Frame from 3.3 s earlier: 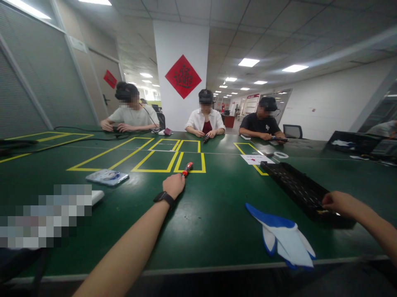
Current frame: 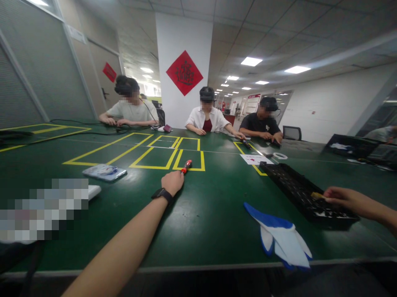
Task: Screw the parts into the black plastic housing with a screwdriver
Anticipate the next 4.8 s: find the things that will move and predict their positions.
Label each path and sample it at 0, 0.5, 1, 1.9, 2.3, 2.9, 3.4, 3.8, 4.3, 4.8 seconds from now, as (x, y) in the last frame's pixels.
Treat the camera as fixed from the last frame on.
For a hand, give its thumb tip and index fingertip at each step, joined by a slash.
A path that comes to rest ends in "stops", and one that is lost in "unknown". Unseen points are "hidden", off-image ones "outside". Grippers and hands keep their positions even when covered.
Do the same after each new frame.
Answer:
red and black screwdriver: (186, 167) (186, 167) (186, 166) (185, 151) (218, 161) (226, 167) (234, 174) (230, 175) (224, 173) (224, 174)
black plastic housing: (302, 191) (298, 190) (290, 182) (204, 180) stops
small green and tan circuit board: (320, 196) (203, 178) stops
left hand: (184, 173)/(180, 178) (183, 173)/(180, 178) (183, 173)/(179, 178) (182, 164)/(181, 170) (201, 173)/(194, 176) (197, 171)/(195, 161) (200, 179)/(203, 178) (201, 184)/(201, 182) stops
right hand: (326, 198)/(325, 202) (322, 190)/(322, 194) (312, 183)/(312, 189) (225, 175)/(225, 179) (225, 171)/(231, 156) (237, 166)/(235, 167) (230, 175)/(237, 173) (227, 175)/(233, 173) (224, 177)/(225, 175) (224, 178)/(226, 175)

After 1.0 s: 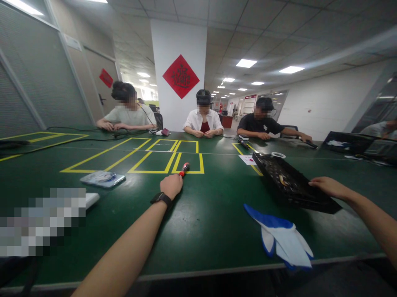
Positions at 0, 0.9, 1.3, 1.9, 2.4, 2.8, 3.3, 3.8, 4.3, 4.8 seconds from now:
red and black screwdriver: (184, 170) (183, 155) (216, 164) (225, 169) (233, 176) (230, 177) (223, 175) stops
black plastic housing: (289, 181) (203, 183) (206, 183) stops
small green and tan circuit board: (283, 181) (283, 181) (283, 181) (283, 181) (205, 182) stops
left hand: (181, 177)/(178, 182) (181, 168)/(180, 174) (200, 177)/(193, 179) (195, 175)/(193, 165) (199, 182)/(202, 181) (200, 188)/(200, 185) (199, 188)/(201, 185) (198, 186)/(201, 183) (200, 189)/(200, 184) (201, 188)/(198, 185)
right hand: (311, 182)/(310, 188) (224, 177)/(224, 182) (224, 174)/(229, 158) (235, 168)/(234, 169) (229, 177)/(236, 175) (226, 178)/(232, 175) (223, 180)/(224, 177) stops

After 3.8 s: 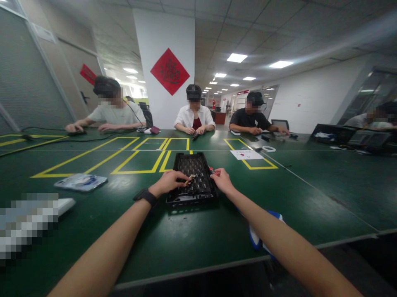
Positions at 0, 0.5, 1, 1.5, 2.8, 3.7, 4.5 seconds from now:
small green and tan circuit board: (189, 179) (189, 178) (190, 177) (194, 179) (190, 180) (192, 180) (197, 171)
left hand: (186, 183)/(190, 179) (188, 185)/(188, 181) (189, 184)/(186, 182) (188, 180)/(186, 181) (185, 172)/(183, 179) (188, 170)/(190, 176) (188, 170)/(190, 175)
right hand: (213, 175)/(215, 172) (213, 175)/(214, 173) (213, 175)/(214, 173) (213, 174)/(213, 173) (212, 173)/(212, 174) (197, 191)/(199, 187) (207, 174)/(202, 179)

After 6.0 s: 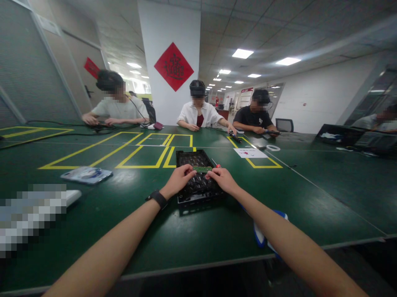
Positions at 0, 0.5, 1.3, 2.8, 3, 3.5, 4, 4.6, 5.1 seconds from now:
small green and tan circuit board: (202, 169) (203, 172) (201, 170) (202, 175) (202, 176) (201, 171) (201, 170) (202, 170) (197, 183)
left hand: (196, 172)/(192, 176) (196, 171)/(192, 180) (193, 167)/(193, 174) (195, 168)/(191, 179) (195, 169)/(192, 179) (194, 168)/(192, 178) (194, 168)/(194, 173) (196, 171)/(196, 168) (179, 169)/(179, 169)
right hand: (209, 172)/(207, 178) (210, 172)/(207, 179) (209, 173)/(208, 178) (211, 173)/(208, 184) (211, 175)/(207, 185) (212, 171)/(209, 180) (209, 174)/(205, 172) (207, 176)/(205, 169) (205, 184)/(202, 180)

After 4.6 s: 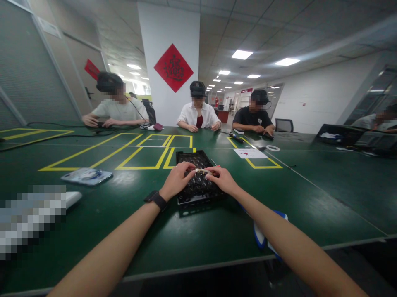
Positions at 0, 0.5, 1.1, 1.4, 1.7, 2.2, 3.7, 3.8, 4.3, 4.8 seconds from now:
small green and tan circuit board: (201, 171) (196, 184) (191, 191) (189, 193) (194, 168) (238, 153) (244, 189) (242, 191) (230, 176) (186, 188)
left hand: (196, 171)/(196, 169) (178, 169)/(178, 170) (179, 165)/(178, 165) (178, 166)/(179, 169) (179, 166)/(179, 168) (178, 168)/(180, 162) stops
right hand: (207, 176)/(204, 170) (204, 184)/(202, 180) (197, 189)/(193, 186) (198, 194)/(194, 193) (198, 170)/(194, 170) (238, 157)/(237, 155) (247, 189)/(249, 194) (246, 190)/(246, 196) (233, 180)/(235, 181) (191, 188)/(188, 188)

